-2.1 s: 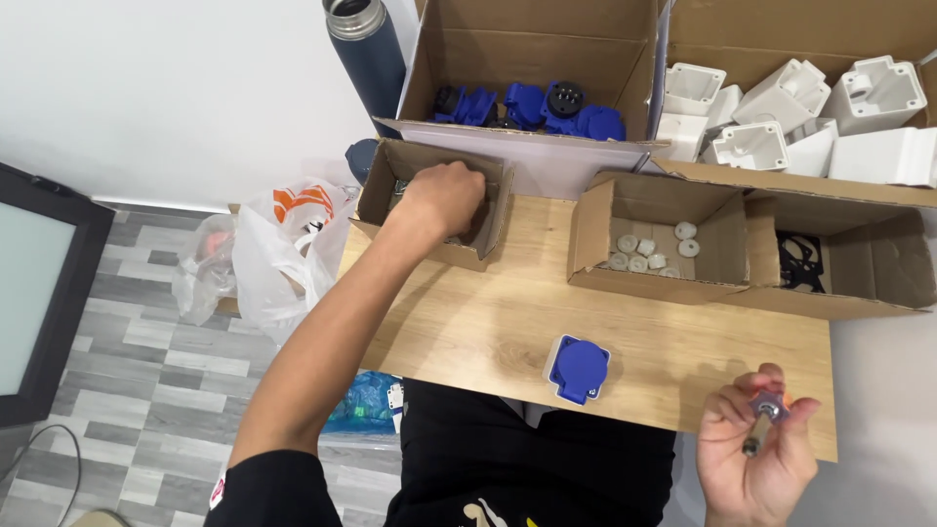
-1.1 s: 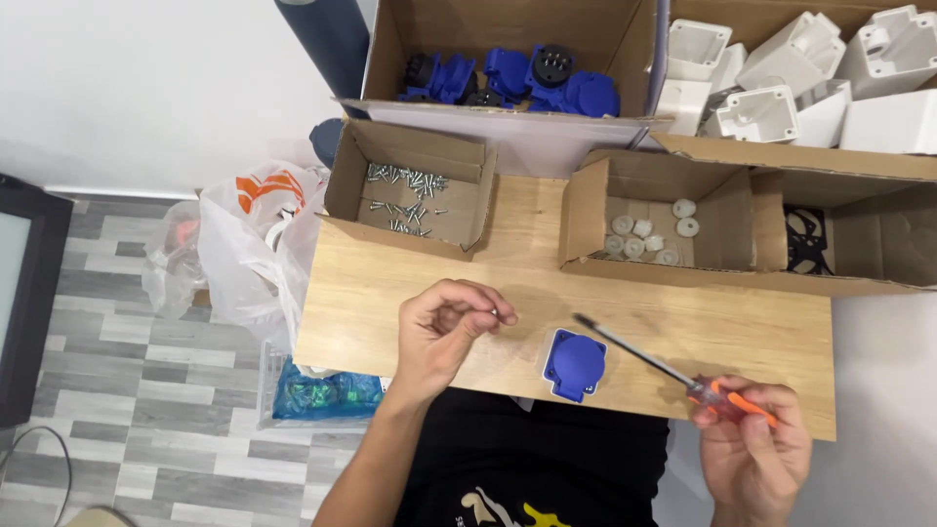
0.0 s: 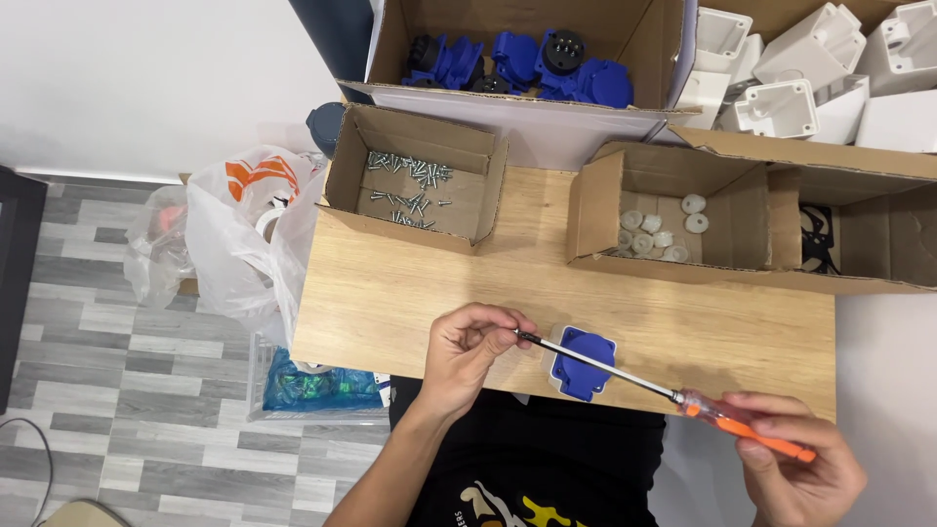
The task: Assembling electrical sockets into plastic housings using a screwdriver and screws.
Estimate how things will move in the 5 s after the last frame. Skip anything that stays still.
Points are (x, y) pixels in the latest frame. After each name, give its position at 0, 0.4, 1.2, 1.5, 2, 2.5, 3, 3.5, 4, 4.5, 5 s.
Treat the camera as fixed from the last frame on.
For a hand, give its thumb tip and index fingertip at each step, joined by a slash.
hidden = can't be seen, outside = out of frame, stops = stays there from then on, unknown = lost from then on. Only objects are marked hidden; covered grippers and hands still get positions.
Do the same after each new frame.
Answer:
orange-handled screwdriver: (682, 400) (674, 410) (878, 417) (831, 404) (816, 386) (758, 377) (772, 367) (767, 368) (759, 373) (764, 370) (749, 370)
small silver screw: (515, 332) (511, 335) (633, 341) (632, 358) (658, 356) (651, 353) hidden hidden hidden hidden hidden
left hand: (516, 334)/(516, 326) (513, 337)/(517, 331) (625, 418)/(608, 329) (604, 386)/(616, 333) (601, 383)/(619, 333) (617, 395)/(617, 346) stops
right hand: (747, 440)/(759, 428) (729, 452)/(741, 449) outside outside/(916, 376) (882, 429)/outside (713, 420)/(787, 386) (761, 390)/(824, 370) (766, 395)/(876, 357) (780, 400)/(839, 351) (799, 399)/(869, 345) (755, 398)/(815, 344)

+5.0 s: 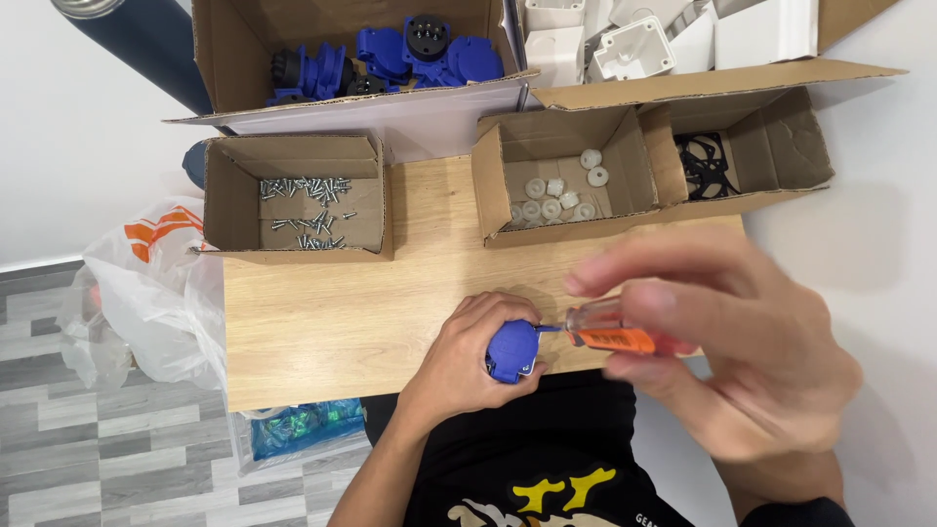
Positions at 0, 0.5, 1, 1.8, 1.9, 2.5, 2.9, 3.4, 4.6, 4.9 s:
orange-handled screwdriver: (600, 328) (611, 336) (610, 333) (603, 334) (606, 340) (602, 349) (592, 343) (604, 333) (607, 335) (596, 328)
right hand: (620, 352)/(639, 290) (569, 373)/(645, 326) (579, 367)/(645, 310) (641, 362)/(637, 297) (638, 368)/(644, 304) (627, 372)/(642, 320) (648, 369)/(613, 324) (574, 372)/(637, 313) (573, 370)/(638, 312) (630, 346)/(615, 276)

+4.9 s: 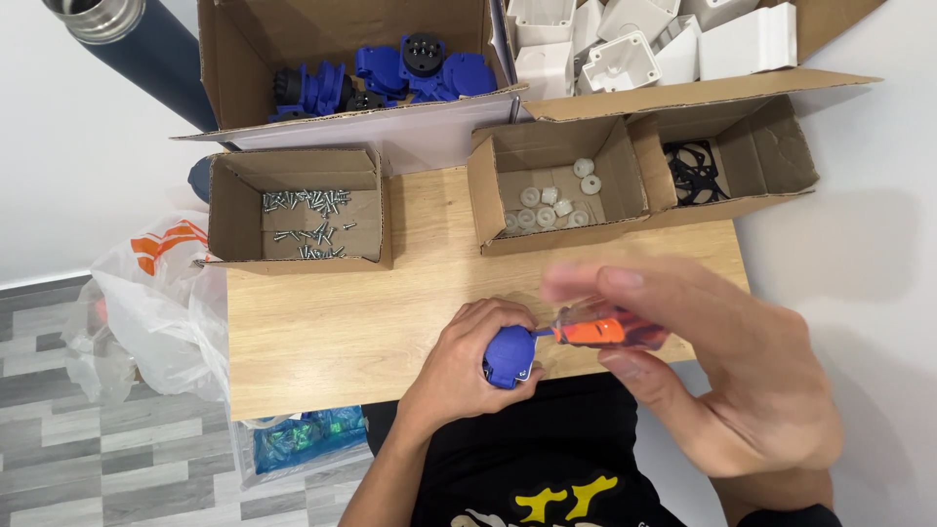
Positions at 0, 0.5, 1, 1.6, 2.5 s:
orange-handled screwdriver: (586, 329) (594, 345) (592, 333) (614, 330) (605, 392)
blue socket in white housing: (508, 357) (509, 358) (508, 356) (513, 363) (515, 378)
left hand: (546, 374)/(532, 332) (545, 374)/(533, 331) (542, 371)/(528, 328) (541, 388)/(529, 339) (545, 398)/(531, 348)
right hand: (619, 346)/(601, 279) (562, 375)/(617, 330) (582, 351)/(626, 313) (626, 338)/(669, 274) (606, 365)/(654, 352)

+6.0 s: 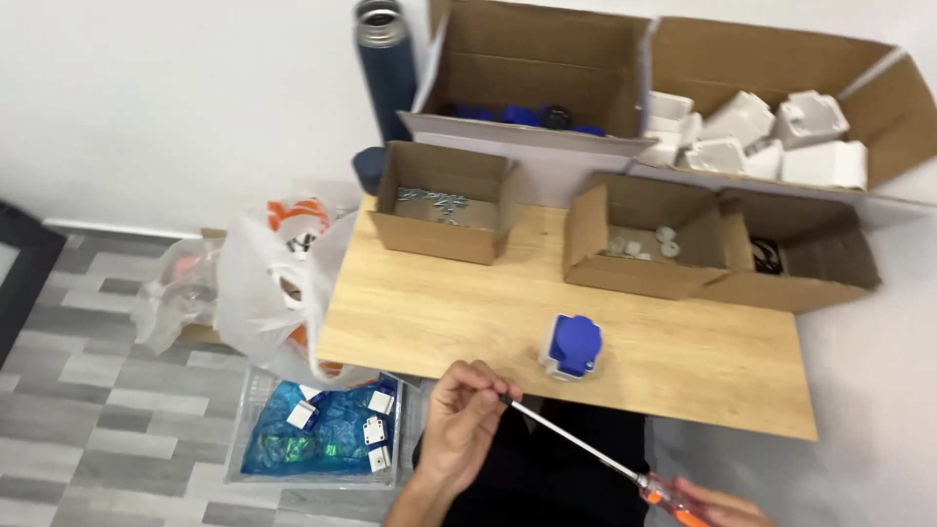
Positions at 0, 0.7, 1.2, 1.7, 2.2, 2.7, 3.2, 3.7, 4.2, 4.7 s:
orange-handled screwdriver: (632, 477) (611, 429) (529, 397) (535, 260) (603, 256) (626, 250) (654, 275) hidden hidden hidden
small silver screw: (504, 398) hidden hidden (626, 322) (633, 312) (635, 317) (640, 322) (635, 326) hidden hidden
left hand: (498, 397)/(488, 391) (603, 463)/(599, 402) (545, 430)/(534, 372) (538, 282)/(491, 195) (611, 290)/(600, 211) (652, 296)/(648, 182) (641, 259)/(640, 254) (699, 251)/(671, 191) (600, 300)/(665, 311) (600, 283)/(648, 292)
right hand: (695, 493)/(667, 490) (583, 456)/(624, 396) (595, 424)/(613, 327) (576, 363)/(584, 292) (575, 363)/(585, 292) (576, 362)/(587, 291) (577, 365)/(589, 296) (578, 366)/(589, 299) (576, 365)/(588, 315) (576, 365)/(590, 309)

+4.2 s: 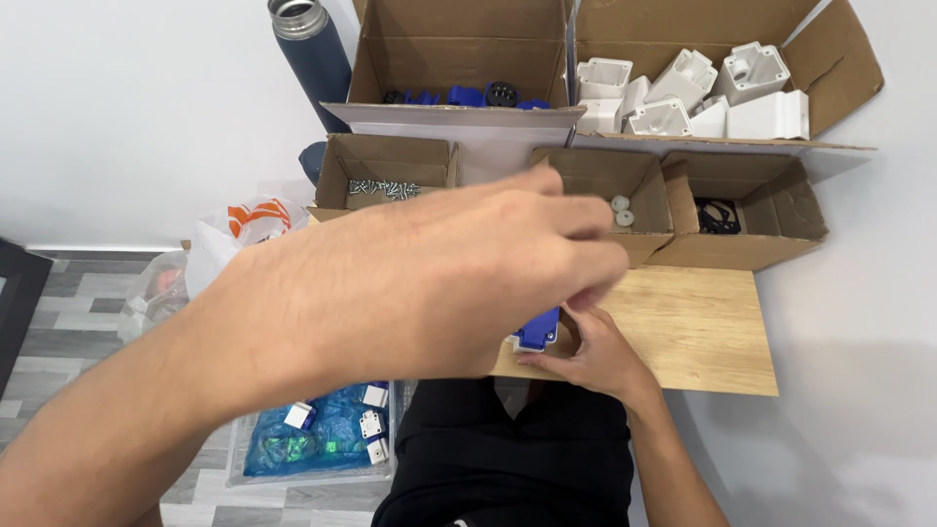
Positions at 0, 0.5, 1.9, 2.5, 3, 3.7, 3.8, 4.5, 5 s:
left hand: (481, 302)/(544, 311) (480, 284)/(528, 290) (538, 255)/(525, 251) (585, 272)/(545, 220) (558, 328)/(561, 260) (539, 370)/(554, 293) (567, 314)/(578, 236) (563, 315)/(568, 238) (519, 265)/(537, 263)

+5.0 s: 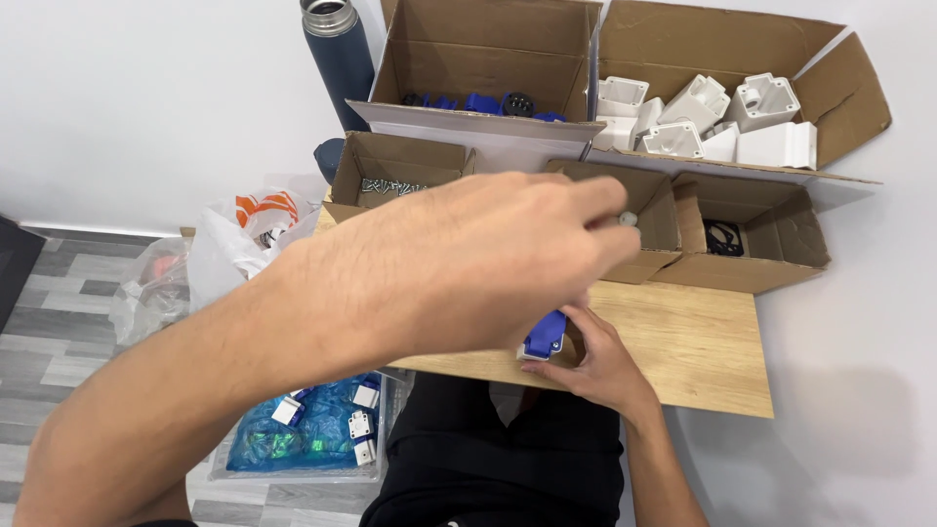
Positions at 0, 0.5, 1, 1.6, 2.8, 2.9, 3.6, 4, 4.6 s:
orange-handled screwdriver: hidden (581, 277) (574, 254) (574, 246) (347, 120) (347, 124) (356, 129) (345, 134) (400, 317)
small silver screw: hidden hidden hidden hidden hidden hidden (427, 133) (444, 132) (563, 304)
left hand: (548, 274)/(567, 273) (609, 300)/(622, 257) (578, 254)/(612, 213) (562, 257)/(613, 187) (365, 131)/(285, 77) (368, 138)/(295, 85) (375, 149)/(314, 95) (363, 150)/(280, 99) (356, 314)/(361, 306)
right hand: (523, 366)/(537, 312) (523, 363)/(547, 338) (525, 363)/(539, 296) (526, 361)/(538, 295) (524, 367)/(535, 295) (524, 368)/(534, 297) (546, 384)/(544, 324) (529, 369)/(537, 295) (584, 357)/(593, 326)

